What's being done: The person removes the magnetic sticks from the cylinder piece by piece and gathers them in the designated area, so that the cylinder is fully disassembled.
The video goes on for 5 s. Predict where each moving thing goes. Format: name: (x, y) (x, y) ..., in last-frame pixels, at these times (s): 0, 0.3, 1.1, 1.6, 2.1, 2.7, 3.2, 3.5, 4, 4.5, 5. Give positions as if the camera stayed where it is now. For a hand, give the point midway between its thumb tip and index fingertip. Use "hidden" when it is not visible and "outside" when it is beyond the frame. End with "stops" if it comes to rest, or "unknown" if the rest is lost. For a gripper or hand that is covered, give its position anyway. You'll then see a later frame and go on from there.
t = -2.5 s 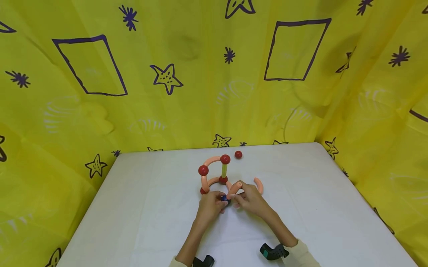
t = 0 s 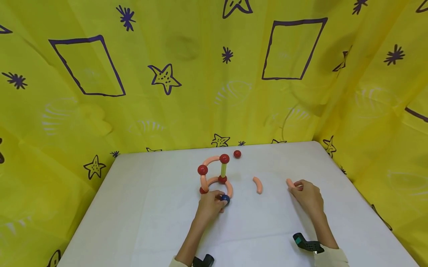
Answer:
curved peach magnetic stick: (204, 183) (204, 183) (204, 183) (204, 183) (204, 183) (204, 183) (205, 183) (204, 184) (204, 184) (207, 188) (213, 192)
red magnetic ball: (203, 170) (203, 170) (203, 170) (203, 170) (203, 170) (203, 170) (202, 170) (202, 170) (202, 170) (202, 175) (205, 181)
left hand: (229, 199) (229, 199) (229, 199) (229, 200) (228, 199) (218, 179) (207, 172) (206, 171) (205, 172) (207, 177) (211, 183)
right hand: (296, 188) (296, 187) (295, 187) (298, 180) (270, 181) (232, 192) (224, 193) (224, 192) (225, 191) stops

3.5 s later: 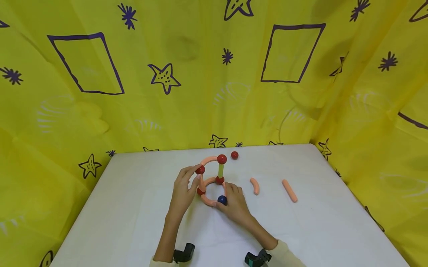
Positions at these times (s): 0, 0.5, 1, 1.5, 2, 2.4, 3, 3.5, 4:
curved peach magnetic stick: (202, 184) (202, 184) (204, 188) (210, 192) (216, 192) stops
red magnetic ball: (200, 170) (200, 170) (200, 175) (203, 182) (207, 184) stops
left hand: (204, 171) (203, 172) (205, 177) (209, 183) (212, 187) stops
right hand: (221, 193) (222, 191) (224, 192) (226, 190) (225, 187) (223, 185) (225, 178) (219, 185) (216, 189)

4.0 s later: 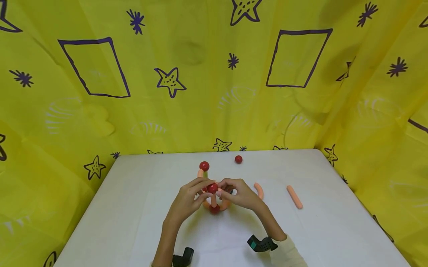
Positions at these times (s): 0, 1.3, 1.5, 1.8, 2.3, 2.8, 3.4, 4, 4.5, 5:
curved peach magnetic stick: (221, 193) (224, 189) (229, 190) (232, 191) (245, 185) (264, 187) stops
right hand: (220, 193) (225, 190) (228, 188) (230, 188) (245, 180) (264, 180) (267, 186) (269, 187) (268, 186) (269, 178)

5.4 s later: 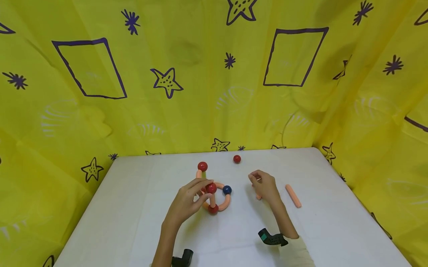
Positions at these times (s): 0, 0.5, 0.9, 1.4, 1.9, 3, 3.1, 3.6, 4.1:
red magnetic ball: (211, 188) (211, 188) (211, 188) (212, 188) (219, 189) (221, 186) stops
right hand: (253, 177) (230, 193) (217, 198) (214, 203) (217, 201) (221, 189) stops

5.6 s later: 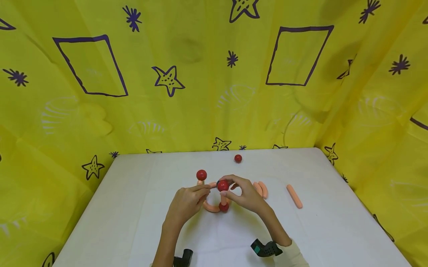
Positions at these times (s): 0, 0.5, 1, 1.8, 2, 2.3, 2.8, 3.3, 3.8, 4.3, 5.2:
red magnetic ball: (223, 185) (223, 186) (223, 186) (223, 187) (223, 187) (223, 188) (223, 189) (223, 188) (223, 188) (225, 184) (233, 176)
left hand: (213, 193) (213, 194) (215, 198) (224, 200) (226, 199) stops
right hand: (224, 188) (224, 188) (224, 188) (224, 190) (225, 190) (224, 191) (224, 192) (224, 191) (224, 191) (226, 187) (235, 177)

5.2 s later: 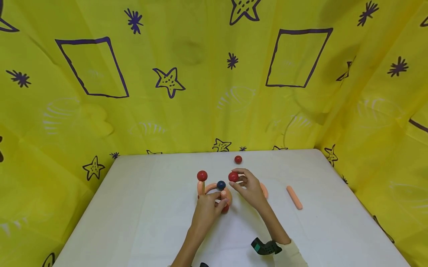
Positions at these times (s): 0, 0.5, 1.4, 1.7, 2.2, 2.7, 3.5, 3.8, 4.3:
red magnetic ball: (233, 177) (245, 171) (248, 162) stops
right hand: (235, 178) (246, 172) (250, 163) (249, 162) (249, 163) (250, 162) (251, 163) (252, 163) (253, 158)

